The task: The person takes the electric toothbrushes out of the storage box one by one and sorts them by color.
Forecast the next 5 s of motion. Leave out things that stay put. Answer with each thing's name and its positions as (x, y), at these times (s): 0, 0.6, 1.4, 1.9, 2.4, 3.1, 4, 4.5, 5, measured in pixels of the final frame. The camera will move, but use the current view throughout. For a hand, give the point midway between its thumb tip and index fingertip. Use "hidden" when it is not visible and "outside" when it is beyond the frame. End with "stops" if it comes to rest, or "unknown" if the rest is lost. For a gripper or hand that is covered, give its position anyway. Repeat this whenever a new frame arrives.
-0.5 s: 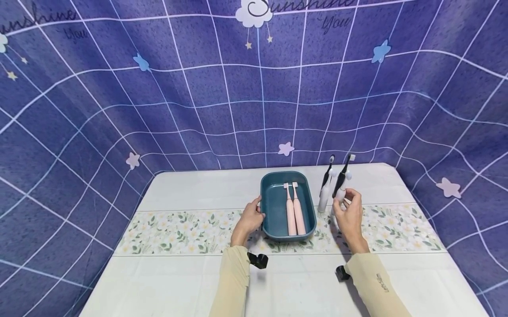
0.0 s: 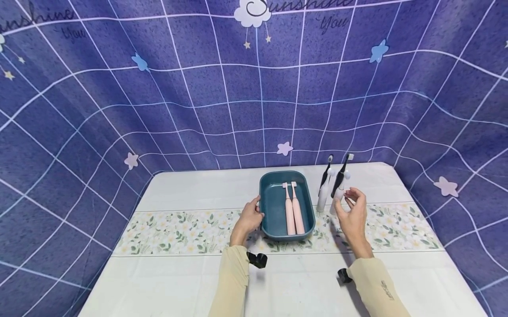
pink electric toothbrush: (289, 211) (289, 211) (289, 211) (288, 209) (281, 209) (272, 210) (271, 208) (272, 201) (277, 196)
right hand: (339, 194) (333, 197) (286, 204) (280, 206) (275, 208) (268, 205) (266, 204) (267, 198) (272, 192)

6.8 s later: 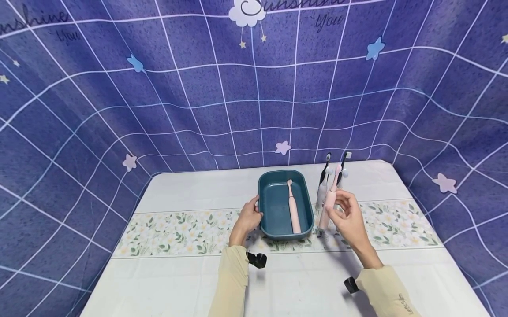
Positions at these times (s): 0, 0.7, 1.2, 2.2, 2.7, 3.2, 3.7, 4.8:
pink electric toothbrush: (330, 201) (325, 205) (325, 207) (325, 211) stops
right hand: (325, 201) (321, 207) (321, 210) (320, 211) (334, 210) (327, 214) (283, 213) (283, 203)

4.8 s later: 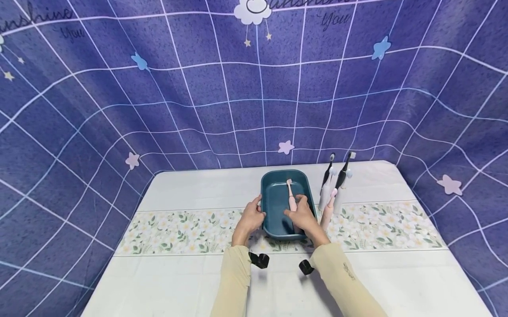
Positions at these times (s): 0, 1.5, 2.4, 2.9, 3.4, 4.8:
pink electric toothbrush: (293, 207) (273, 211) (274, 208) (275, 207) (276, 202) (286, 212)
right hand: (286, 202) (267, 207) (270, 205) (270, 202) (270, 198) (281, 209)

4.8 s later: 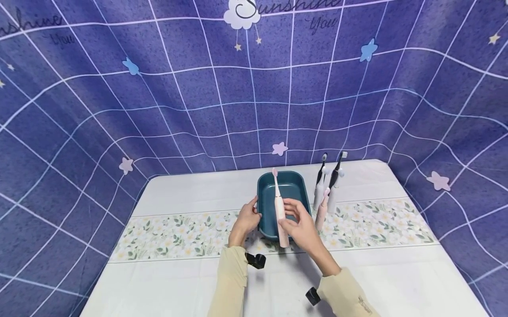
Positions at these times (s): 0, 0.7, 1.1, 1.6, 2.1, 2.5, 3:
pink electric toothbrush: (280, 212) (297, 225) (310, 230) (332, 225) (338, 215) (335, 211) (335, 211)
right hand: (276, 210) (292, 225) (306, 231) (328, 226) (334, 215) (332, 212) (331, 211)

